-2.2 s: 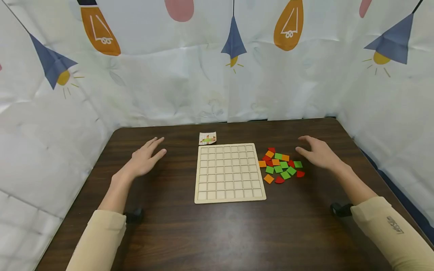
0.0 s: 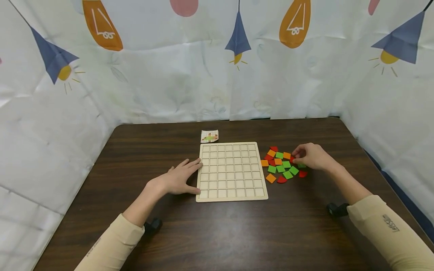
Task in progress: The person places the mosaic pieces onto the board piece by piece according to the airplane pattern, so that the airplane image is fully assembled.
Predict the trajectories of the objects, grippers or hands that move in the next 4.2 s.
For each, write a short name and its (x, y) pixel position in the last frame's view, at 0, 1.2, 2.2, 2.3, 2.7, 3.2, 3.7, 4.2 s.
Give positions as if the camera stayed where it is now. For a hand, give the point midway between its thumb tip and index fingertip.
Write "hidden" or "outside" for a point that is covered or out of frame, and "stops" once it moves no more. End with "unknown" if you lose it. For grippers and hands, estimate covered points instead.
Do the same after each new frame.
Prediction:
red quarter-circle tile: (292, 159) (293, 156) (268, 154) (265, 154) (258, 156) (253, 159) stops
right hand: (288, 161) (289, 159) (262, 156) (260, 157) (252, 159) (248, 163) stops

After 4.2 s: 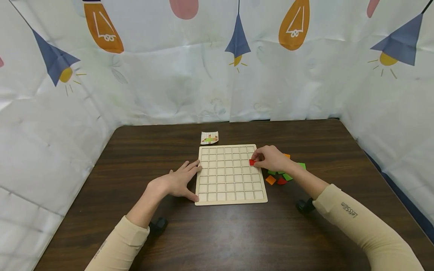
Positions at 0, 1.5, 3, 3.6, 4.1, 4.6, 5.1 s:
orange square tile: hidden (264, 164) (260, 163) (257, 166) (256, 169) stops
right hand: (248, 165) (259, 167) (255, 166) (250, 169) (250, 172) (249, 172) (258, 171)

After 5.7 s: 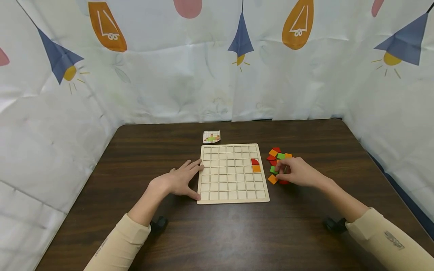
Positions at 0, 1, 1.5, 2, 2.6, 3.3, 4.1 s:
red quarter-circle tile: (283, 182) (284, 181) (283, 180) (279, 176) (268, 175) (260, 176) (258, 176)
right hand: (272, 177) (278, 184) (277, 183) (274, 178) (260, 177) (253, 179) (251, 179)

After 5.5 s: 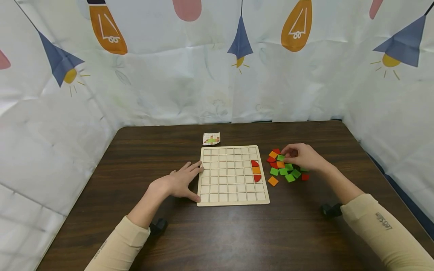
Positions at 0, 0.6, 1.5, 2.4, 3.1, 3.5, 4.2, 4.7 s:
orange square tile: hidden (288, 158) (289, 158) (284, 154) (272, 158) (264, 162) (255, 166) (250, 169)
right hand: (278, 159) (285, 159) (285, 160) (281, 157) (269, 159) (260, 163) (251, 169) (246, 171)

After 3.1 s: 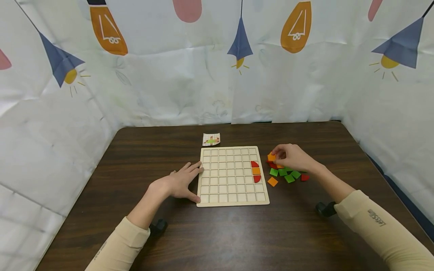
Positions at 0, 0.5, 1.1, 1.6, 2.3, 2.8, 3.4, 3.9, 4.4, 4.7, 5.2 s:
orange square tile: (272, 158) (264, 162) (255, 167) (250, 169) stops
right hand: (269, 160) (260, 164) (251, 169) (246, 171) (244, 174) (247, 173) (260, 176) (266, 180) stops

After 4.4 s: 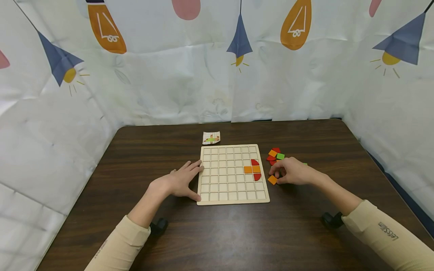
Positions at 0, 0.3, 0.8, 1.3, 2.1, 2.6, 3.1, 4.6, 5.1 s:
orange square tile: (273, 180) (271, 179) (269, 177) (267, 174) (256, 174) (251, 176) stops
right hand: (269, 181) (268, 181) (267, 179) (263, 176) (252, 176) (247, 178) (245, 179) (256, 171) (265, 163)

